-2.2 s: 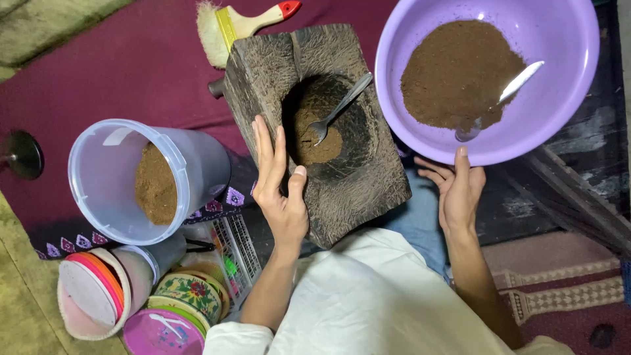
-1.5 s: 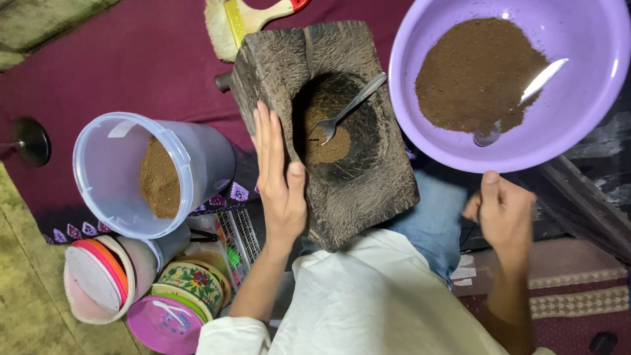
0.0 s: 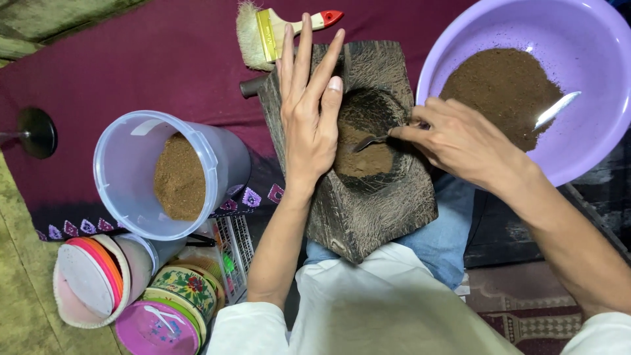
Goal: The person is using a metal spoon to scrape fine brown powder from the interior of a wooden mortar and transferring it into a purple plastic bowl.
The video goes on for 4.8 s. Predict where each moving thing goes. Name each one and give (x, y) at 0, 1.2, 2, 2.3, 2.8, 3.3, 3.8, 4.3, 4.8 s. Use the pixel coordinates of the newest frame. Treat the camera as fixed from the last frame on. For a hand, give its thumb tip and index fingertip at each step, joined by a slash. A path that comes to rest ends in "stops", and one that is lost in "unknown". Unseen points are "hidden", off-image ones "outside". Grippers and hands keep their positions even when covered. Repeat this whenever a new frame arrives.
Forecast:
metal spoon: (380, 138) (361, 129) (379, 132) (378, 133) (376, 134) (374, 135) (380, 135) (383, 144) (397, 139)
left hand: (336, 80)/(338, 33) (347, 73)/(355, 25) (358, 110)/(374, 53) (344, 150)/(368, 97) (354, 169)/(376, 120) (340, 166)/(371, 124) (352, 205)/(374, 156) (339, 195)/(368, 150) (352, 206)/(387, 148)
right hand: (424, 145)/(395, 128) (390, 129)/(359, 122) (418, 144)/(388, 129) (409, 120)/(387, 102) (400, 133)/(379, 126) (387, 143)/(372, 138) (412, 161)/(394, 147) (400, 143)/(393, 150) (421, 146)/(405, 137)

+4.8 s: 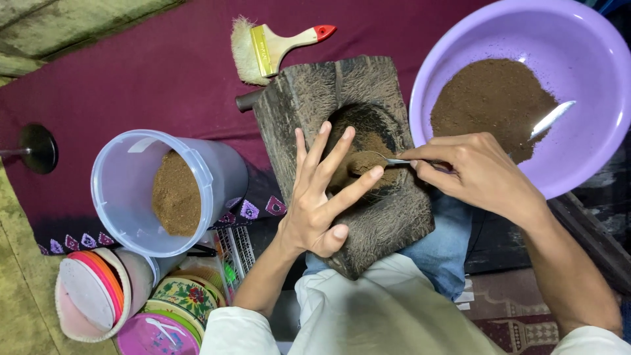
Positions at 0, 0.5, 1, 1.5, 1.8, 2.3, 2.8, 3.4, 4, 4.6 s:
metal spoon: (388, 161) (518, 140) (501, 142) (377, 172) (367, 164) (368, 150) (385, 173) (378, 145) (383, 191) (379, 166)
left hand: (342, 233)/(378, 172) (395, 216)/(418, 160) (347, 223)/(356, 169) (328, 212)/(350, 159) (326, 209)/(350, 161) (325, 209)/(348, 161) (325, 213)/(346, 163) stops
right hand: (414, 166)/(398, 155) (556, 158)/(537, 135) (535, 171)/(517, 148) (413, 188)/(389, 173) (401, 182)/(378, 167) (406, 170)/(390, 156) (417, 201)/(400, 175) (420, 149)/(396, 142) (443, 193)/(409, 188) (393, 175)/(389, 162)

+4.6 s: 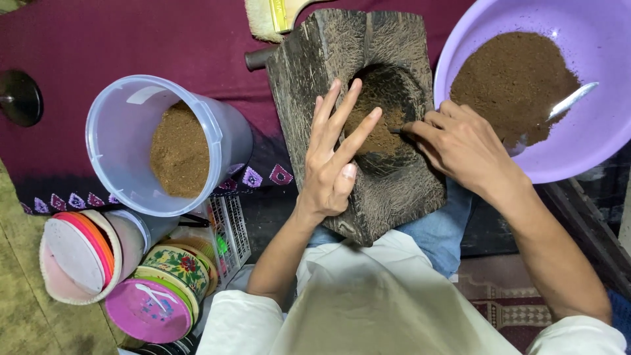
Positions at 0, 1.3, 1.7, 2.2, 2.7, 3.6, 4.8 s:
metal spoon: (398, 131) (559, 115) (525, 121) (389, 133) (373, 111) (434, 126) (404, 142)
left hand: (351, 167)/(375, 114) (504, 165)/(522, 110) (440, 122)/(430, 56) (378, 135)/(390, 63) (360, 135)/(348, 46) (413, 169)/(392, 51) (373, 143)/(382, 73)
right hand: (412, 141)/(409, 127) (588, 143)/(577, 125) (553, 145)/(544, 133) (427, 161)/(406, 137) (416, 109)/(388, 97) (467, 131)/(458, 119) (417, 166)/(427, 165)

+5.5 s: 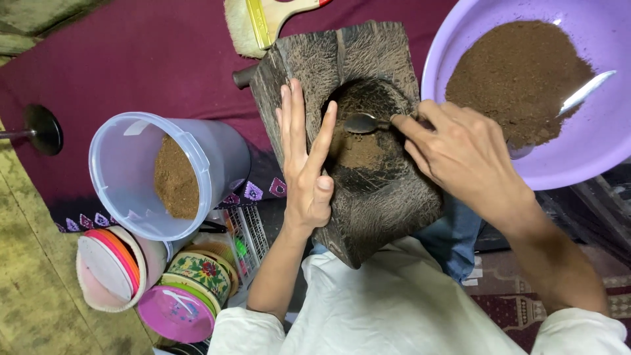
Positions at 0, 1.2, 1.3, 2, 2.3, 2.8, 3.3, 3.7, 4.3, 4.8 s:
metal spoon: (379, 123) (371, 149) (380, 144) (379, 139) (386, 157) (383, 147) (376, 131) (380, 132) (375, 163) (381, 168)
left hand: (325, 183)/(332, 106) (348, 242)/(354, 188) (346, 240)/(353, 189) (349, 239)/(368, 189) (347, 239)/(365, 190) (348, 236)/(363, 187) (346, 235)/(360, 186) (346, 235)/(359, 187) (347, 231)/(359, 184) (348, 234)/(356, 177)
right hand: (404, 136)/(398, 116) (393, 158)/(388, 145) (399, 153)/(394, 138) (399, 138)/(389, 130) (403, 160)/(407, 155) (414, 154)/(412, 147) (408, 123)/(409, 122) (411, 127)/(408, 126) (403, 166)/(401, 172) (424, 176)/(418, 177)

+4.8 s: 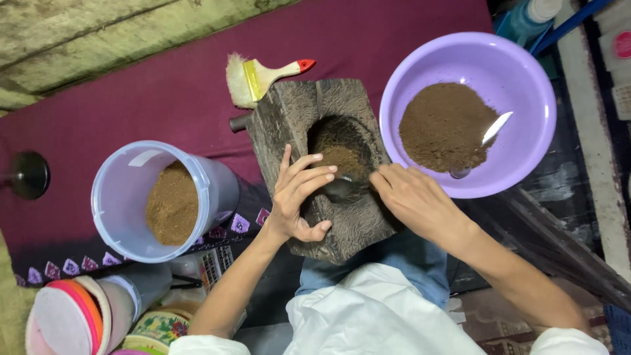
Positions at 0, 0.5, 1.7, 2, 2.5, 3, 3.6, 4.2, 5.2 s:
metal spoon: (355, 183) (369, 172) (368, 183) (366, 171) (366, 150) (345, 144) (336, 150) (325, 154) (344, 174)
left hand: (332, 224)/(336, 178) (333, 221)/(334, 177) (332, 224)/(335, 180) (332, 226)/(336, 181) (334, 226)/(331, 175) (333, 223)/(316, 166) (327, 220)/(311, 167) (326, 218)/(311, 169) (335, 247)/(336, 178)
right hand: (388, 187)/(385, 188) (412, 164)/(409, 165) (400, 183)/(391, 179) (391, 165)/(388, 161) (397, 146)/(391, 145) (371, 140)/(359, 140) (367, 136)/(357, 135) (350, 143)/(343, 145) (369, 182)/(353, 168)

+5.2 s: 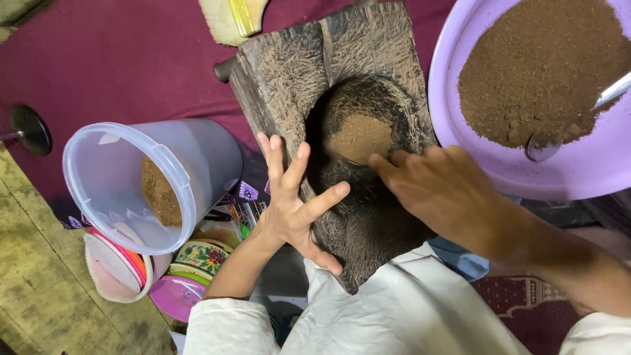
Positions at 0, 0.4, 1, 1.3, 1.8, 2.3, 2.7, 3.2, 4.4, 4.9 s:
metal spoon: (361, 164) (357, 169) (346, 161) (368, 123) (358, 128) (358, 108) (358, 133) (363, 112) (389, 166) (593, 136)
left hand: (340, 274)/(345, 187) (335, 265)/(334, 180) (339, 251)/(326, 175) (337, 255)/(326, 175) (330, 246)/(300, 170) (327, 247)/(301, 172) (326, 246)/(305, 172) (334, 258)/(356, 174) (359, 317)/(378, 184) (525, 255)/(558, 149)
right hand: (395, 179)/(375, 154) (384, 175)/(386, 177) (381, 168)/(372, 159) (402, 132)/(400, 121) (396, 107)/(386, 103) (412, 96)/(384, 91) (403, 122)/(379, 117) (404, 104)/(385, 95) (416, 179)/(403, 152) outside/(626, 137)

